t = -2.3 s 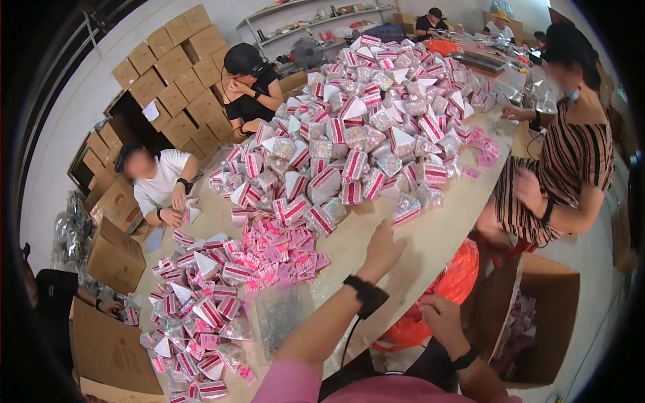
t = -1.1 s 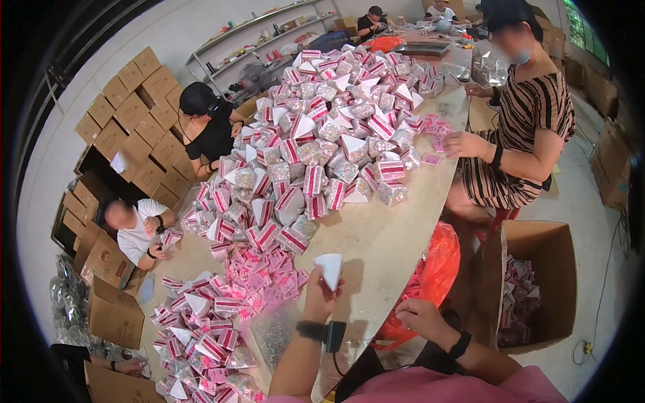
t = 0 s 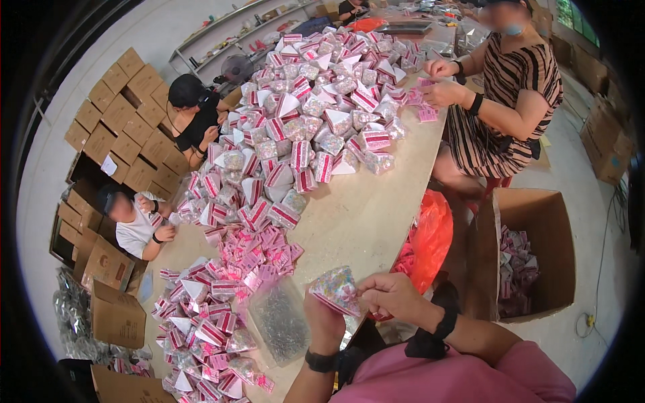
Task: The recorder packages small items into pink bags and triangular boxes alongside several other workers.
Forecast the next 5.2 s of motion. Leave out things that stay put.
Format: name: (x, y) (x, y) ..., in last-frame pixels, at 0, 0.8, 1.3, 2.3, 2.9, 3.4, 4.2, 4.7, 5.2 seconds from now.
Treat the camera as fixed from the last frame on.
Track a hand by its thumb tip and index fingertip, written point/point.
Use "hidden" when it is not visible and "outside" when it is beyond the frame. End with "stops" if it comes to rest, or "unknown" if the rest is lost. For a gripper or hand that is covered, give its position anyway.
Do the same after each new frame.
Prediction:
triangular box of colorful items: (336, 290) (326, 285) (326, 285) (325, 288) (304, 300) (166, 346) hidden hidden hidden
clear plastic tray of metal pins: (278, 321) (278, 321) (278, 321) (278, 321) (278, 321) (278, 321) (310, 317) (322, 244) (317, 243)
left hand: (313, 282)/(328, 272) (337, 302)/(325, 278) (345, 302)/(319, 281) (353, 303)/(309, 287) (329, 306)/(304, 295) (198, 350)/(181, 346) (290, 347)/(289, 338) (305, 266)/(301, 259) (270, 299)/(247, 301)
right hand: (364, 294)/(359, 295) (357, 301)/(353, 298) (359, 299)/(359, 299) (360, 294)/(357, 293) (329, 298)/(328, 290) (332, 313)/(330, 313) (320, 333)/(315, 331) (330, 248)/(331, 243) (328, 222)/(334, 223)

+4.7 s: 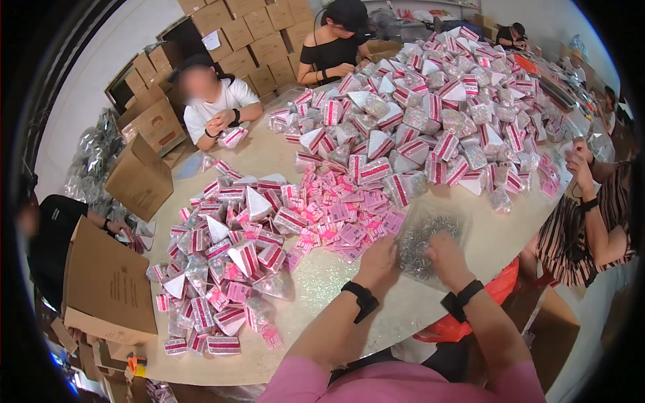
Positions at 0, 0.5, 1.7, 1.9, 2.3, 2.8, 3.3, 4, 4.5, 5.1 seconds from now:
small pink tag: hidden hidden hidden hidden (335, 253) (351, 297) (356, 310) (397, 300) (389, 315) (365, 316)
left hand: (395, 252)/(394, 242) (332, 259)/(306, 246) (329, 238)/(321, 231) (333, 240)/(324, 231) (341, 258)/(332, 247) (345, 285)/(347, 284) (350, 299)/(352, 294) (410, 271)/(414, 263) (397, 282)/(399, 283) (365, 275)/(370, 274)
right hand: (429, 251)/(432, 247) (441, 227)/(447, 231) (436, 230)/(432, 229) (438, 225)/(434, 218) (439, 220)/(439, 218) (439, 234)/(434, 232) (434, 230)/(430, 229) (426, 249)/(415, 243) (412, 275)/(406, 267) (415, 289)/(413, 287)

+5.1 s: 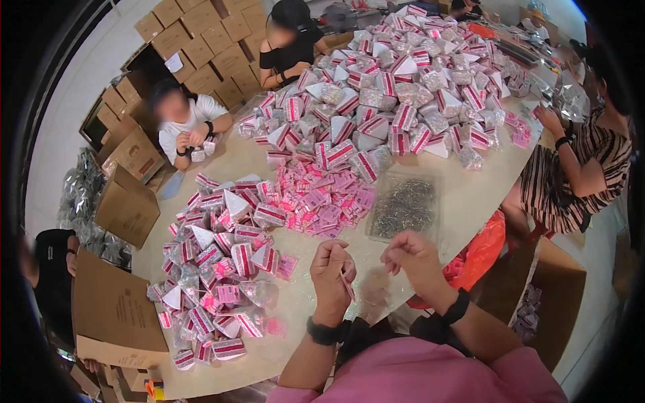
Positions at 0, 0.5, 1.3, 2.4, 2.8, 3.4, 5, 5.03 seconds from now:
triangular box of colorful items: (340, 154) (340, 154) (340, 154) (340, 154) (340, 154) (329, 152) (339, 268) (338, 269)
small pink tag: (347, 286) (362, 291) (367, 285) hidden hidden hidden hidden hidden
left hand: (338, 246)/(343, 245) (352, 256)/(354, 251) (362, 277)/(357, 272) (372, 255)/(370, 266) (356, 175)/(359, 156) (341, 176)/(345, 165) (344, 285)/(332, 252) (345, 286)/(331, 253)
right hand: (390, 251)/(388, 250) (371, 264)/(371, 264) (365, 269)/(360, 270) (388, 277)/(388, 271) (413, 269)/(413, 267) (410, 268)/(409, 267) (372, 284)/(363, 276) (371, 285)/(362, 276)

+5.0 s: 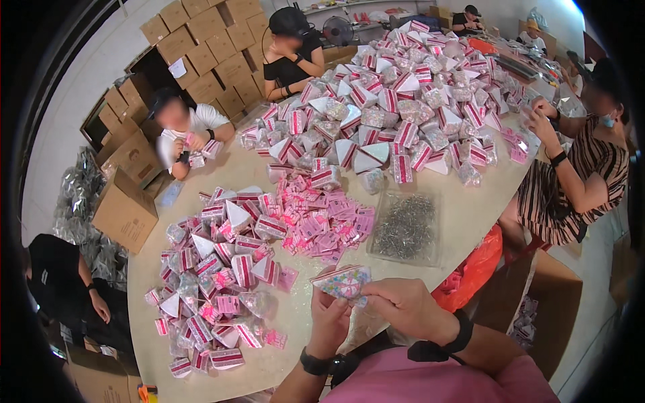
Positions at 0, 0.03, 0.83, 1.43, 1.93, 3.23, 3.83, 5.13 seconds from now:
triangular box of colorful items: (342, 282) (341, 283) (337, 289) (340, 288) (340, 288) (343, 286) (306, 295) hidden
left hand: (347, 298)/(334, 267) (347, 300)/(333, 267) (351, 308)/(324, 273) (355, 308)/(325, 273) (353, 308)/(324, 274) (362, 306)/(331, 274) (311, 299)/(302, 286) (258, 342)/(214, 336)
right hand: (374, 298)/(365, 290) (373, 299)/(364, 290) (376, 303)/(367, 296) (378, 305)/(371, 296) (375, 306)/(369, 298) (374, 301)/(377, 294) (359, 295)/(359, 287) (272, 322)/(250, 289)

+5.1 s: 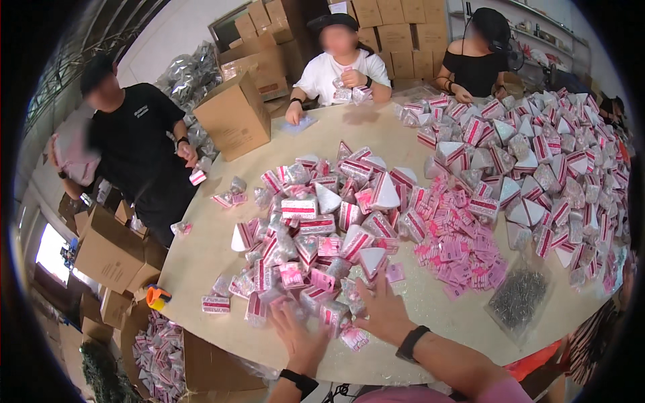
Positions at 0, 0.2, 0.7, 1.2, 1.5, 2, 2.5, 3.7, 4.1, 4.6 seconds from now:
pile of tagged triangular boxes: (317, 237) (316, 223) (317, 197) (313, 194) (311, 190) (300, 189) stops
triangular box with pink stripes: (411, 226) (411, 226) (411, 226) (411, 226) (411, 226) (408, 226) (343, 258) stops
left hand: (327, 328)/(285, 301) (320, 294)/(278, 271) (301, 233)/(268, 214) (374, 248)/(374, 223) (347, 224)/(341, 201) (395, 234)/(393, 217) (332, 233)/(333, 220) (459, 269)/(452, 251) (461, 271)/(456, 251) (464, 264)/(453, 248)
right hand: (361, 320)/(362, 279) (351, 291)/(351, 250) (392, 320)/(388, 289) (438, 361)/(440, 342) (438, 359)/(440, 342) (442, 354)/(443, 341) (442, 353)/(443, 340) (516, 311)/(517, 307) (515, 313)/(516, 310) (533, 299)/(532, 301)

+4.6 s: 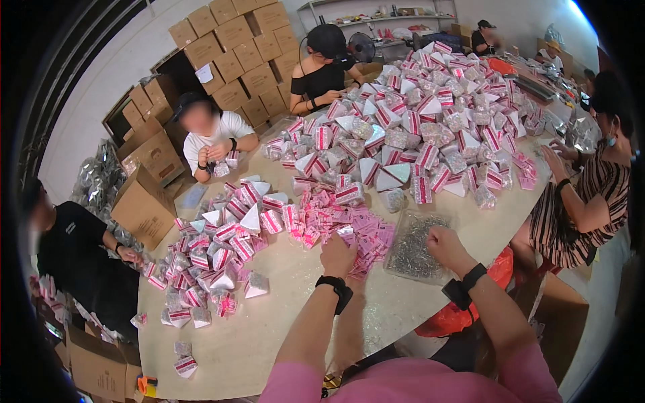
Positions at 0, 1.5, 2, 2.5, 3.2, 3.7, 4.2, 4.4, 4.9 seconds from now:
small pink tag: hidden (342, 287) (352, 293) (352, 298) (347, 302) (334, 316) (351, 312) (357, 318) (363, 312)
left hand: (353, 246)/(337, 239) (344, 289)/(346, 286) (354, 298)/(355, 298) (353, 302)/(355, 301) (346, 302)/(350, 298) (335, 306)/(341, 312) (354, 315)/(356, 314) (355, 320)/(362, 314) (352, 315)/(348, 306)
right hand: (431, 240)/(432, 242) (425, 233)/(427, 232) (420, 252)/(419, 253) (398, 280)/(396, 278) (384, 285)/(385, 283) (371, 295)/(373, 295) (361, 303)/(363, 303) stops

